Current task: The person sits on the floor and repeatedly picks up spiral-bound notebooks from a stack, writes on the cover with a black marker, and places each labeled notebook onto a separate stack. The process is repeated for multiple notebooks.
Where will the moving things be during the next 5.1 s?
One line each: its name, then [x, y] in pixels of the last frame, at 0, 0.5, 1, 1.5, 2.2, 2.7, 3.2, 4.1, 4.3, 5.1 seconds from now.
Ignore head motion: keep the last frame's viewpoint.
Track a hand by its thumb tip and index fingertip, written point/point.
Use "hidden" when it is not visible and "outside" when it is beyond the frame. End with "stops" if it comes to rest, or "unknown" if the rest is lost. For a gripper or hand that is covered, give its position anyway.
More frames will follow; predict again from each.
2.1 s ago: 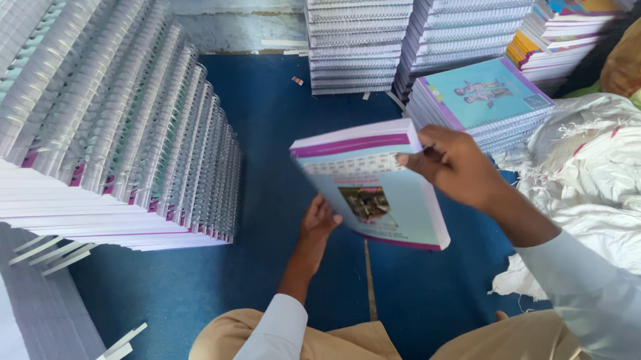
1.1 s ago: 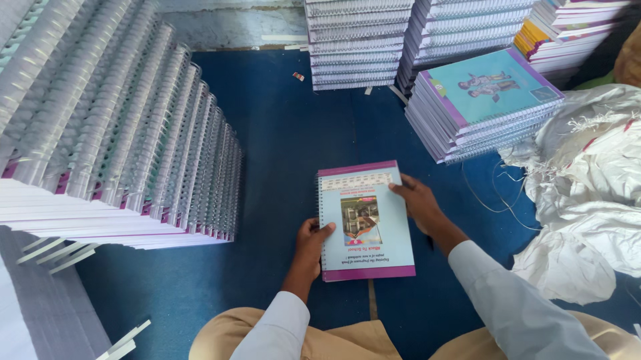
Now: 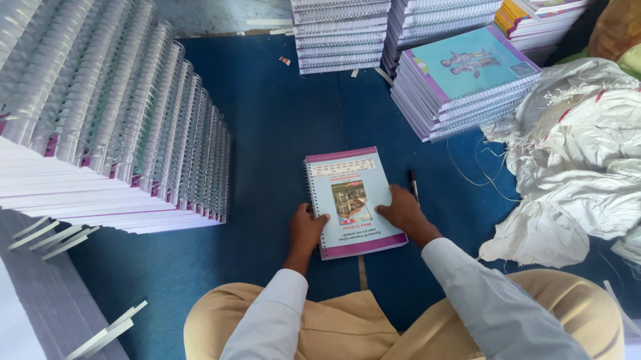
black marker: [414, 188] [423, 202] [419, 194] [386, 168] [339, 164] [338, 166] [340, 167] [373, 157] [394, 171] [408, 175]
right hand: [375, 208]/[390, 187] [413, 191]/[423, 200] [406, 197]/[419, 200] [381, 170]/[384, 169] [341, 168]/[338, 163] [339, 170]/[337, 165] [339, 170]/[337, 166] [368, 142]/[372, 166] [387, 163]/[403, 184] [405, 179]/[424, 173]

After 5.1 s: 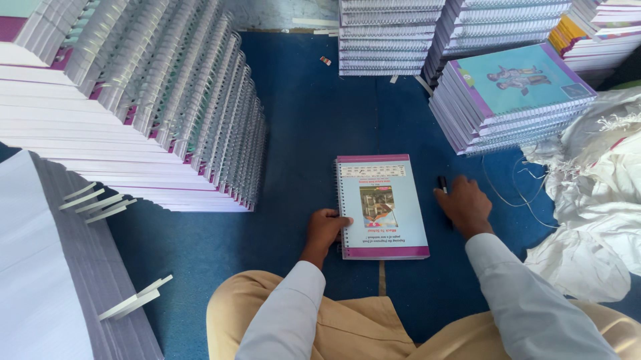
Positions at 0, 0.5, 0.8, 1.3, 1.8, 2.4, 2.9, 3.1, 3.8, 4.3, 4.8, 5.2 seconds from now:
light blue spiral notebook with house picture: [381, 207] [383, 205] [381, 205] [376, 190] [382, 183] [400, 199] [409, 145] [416, 110] outside outside outside outside
black marker: [443, 187] [451, 206] stops
left hand: [351, 220]/[342, 213] [356, 218]/[349, 209] [359, 220]/[345, 204] [356, 200]/[351, 175] [358, 169]/[371, 139] [371, 149]/[385, 128] [328, 119]/[320, 130] [350, 123]/[356, 128] outside outside outside outside
right hand: [436, 192]/[456, 187] [403, 210]/[422, 207] [401, 215]/[418, 209] [404, 207]/[415, 195] [398, 159]/[383, 123] [409, 183]/[402, 158] [442, 145]/[435, 121] [460, 112]/[455, 86] outside outside outside outside

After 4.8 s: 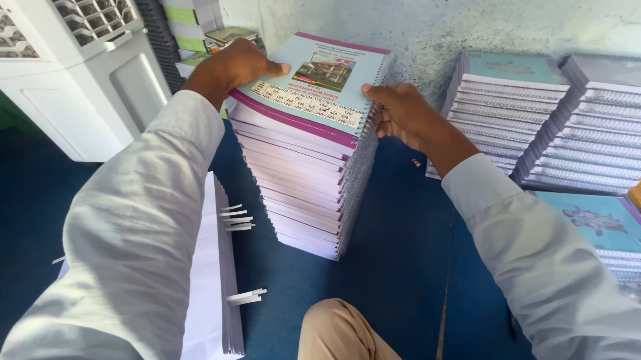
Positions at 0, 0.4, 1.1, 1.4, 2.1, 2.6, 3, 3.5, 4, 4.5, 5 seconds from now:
light blue spiral notebook with house picture: [319, 84] [317, 88] [316, 92] [318, 91] [319, 90] [319, 91] [311, 97] stops
left hand: [293, 72]/[264, 72] [296, 81]/[262, 70] [288, 88]/[268, 77] [286, 86]/[274, 66] [291, 83]/[281, 74] [291, 81]/[282, 66] [350, 80]/[353, 74] [457, 158]/[454, 147] [487, 243]/[483, 232] [505, 269]/[499, 260] [524, 282]/[518, 281]
right hand: [367, 87]/[364, 106] [362, 89]/[366, 109] [360, 93]/[372, 119] [363, 96]/[369, 115] [369, 93]/[385, 78] [377, 91]/[389, 81] [407, 113]/[413, 107] [482, 159]/[473, 156] [542, 231]/[532, 230] [574, 268]/[563, 269] [549, 291]/[560, 288]

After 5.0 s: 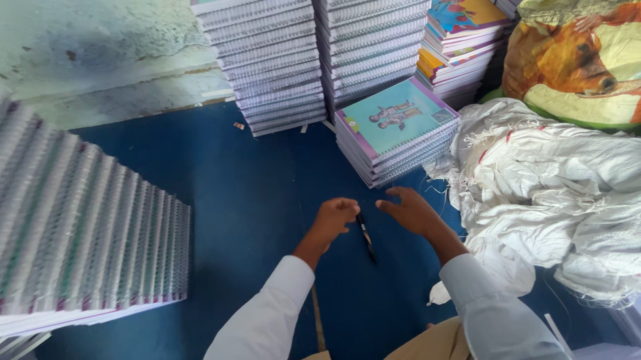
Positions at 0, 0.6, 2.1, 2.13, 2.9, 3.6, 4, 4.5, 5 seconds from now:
teal spiral notebook with cartoon figures: [397, 116] [397, 115] [366, 166] [364, 167] [306, 210] [284, 252] [295, 252] [294, 255] [294, 257]
left hand: [357, 207]/[356, 205] [376, 154]/[376, 162] [348, 197]/[347, 201] [346, 197]/[345, 200] [275, 217]/[278, 214] [275, 263]/[269, 249] [284, 255]/[279, 243] [290, 254]/[282, 256] [281, 268]/[277, 260]
right hand: [379, 204]/[391, 191] [390, 204]/[400, 191] [390, 193]/[381, 174] [389, 192]/[378, 174] [334, 210]/[346, 207] [311, 236]/[321, 222] [324, 240]/[338, 224] [322, 263]/[330, 236] [317, 279]/[326, 245]

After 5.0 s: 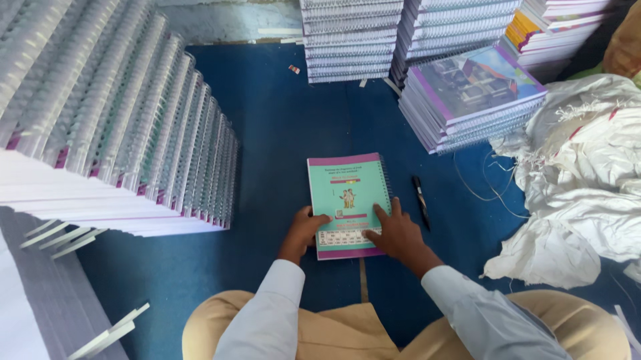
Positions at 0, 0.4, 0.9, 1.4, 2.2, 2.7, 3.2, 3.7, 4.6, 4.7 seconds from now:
black marker: [421, 202] [419, 193] [420, 196] [434, 186] [404, 231] [398, 237] stops
right hand: [365, 233]/[377, 203] [408, 201]/[422, 196] [420, 205]/[428, 208] [429, 182]/[428, 190] [387, 228]/[382, 221] [382, 233]/[378, 228] stops

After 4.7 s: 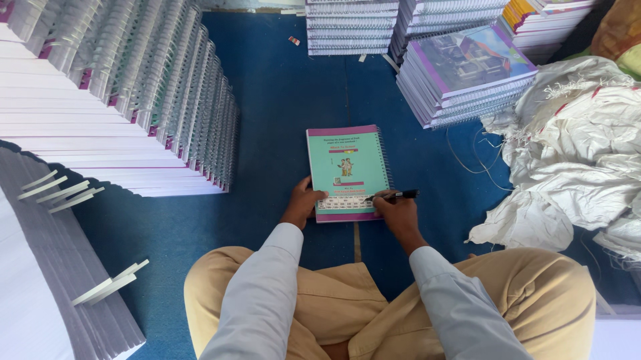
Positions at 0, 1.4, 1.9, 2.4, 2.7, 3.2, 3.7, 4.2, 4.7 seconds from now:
black marker: [392, 196] [420, 185] stops
teal spiral notebook with cartoon figures: [349, 173] [350, 173] [350, 175] [350, 175] [350, 167] [349, 129] [342, 97] [353, 115] [359, 131]
left hand: [326, 193]/[313, 176] [324, 193]/[318, 180] [327, 174]/[320, 177] [329, 184]/[320, 167] [326, 174]/[316, 156] [315, 134]/[308, 119] [338, 102]/[336, 65] [345, 101]/[377, 61] [321, 95]/[331, 58]
right hand: [377, 201]/[376, 196] [405, 196]/[422, 202] [390, 187]/[394, 188] [382, 186]/[389, 196] [386, 176]/[381, 182] [386, 142]/[389, 130] [386, 134]/[408, 113] [375, 107]/[381, 66] [364, 114]/[366, 85]

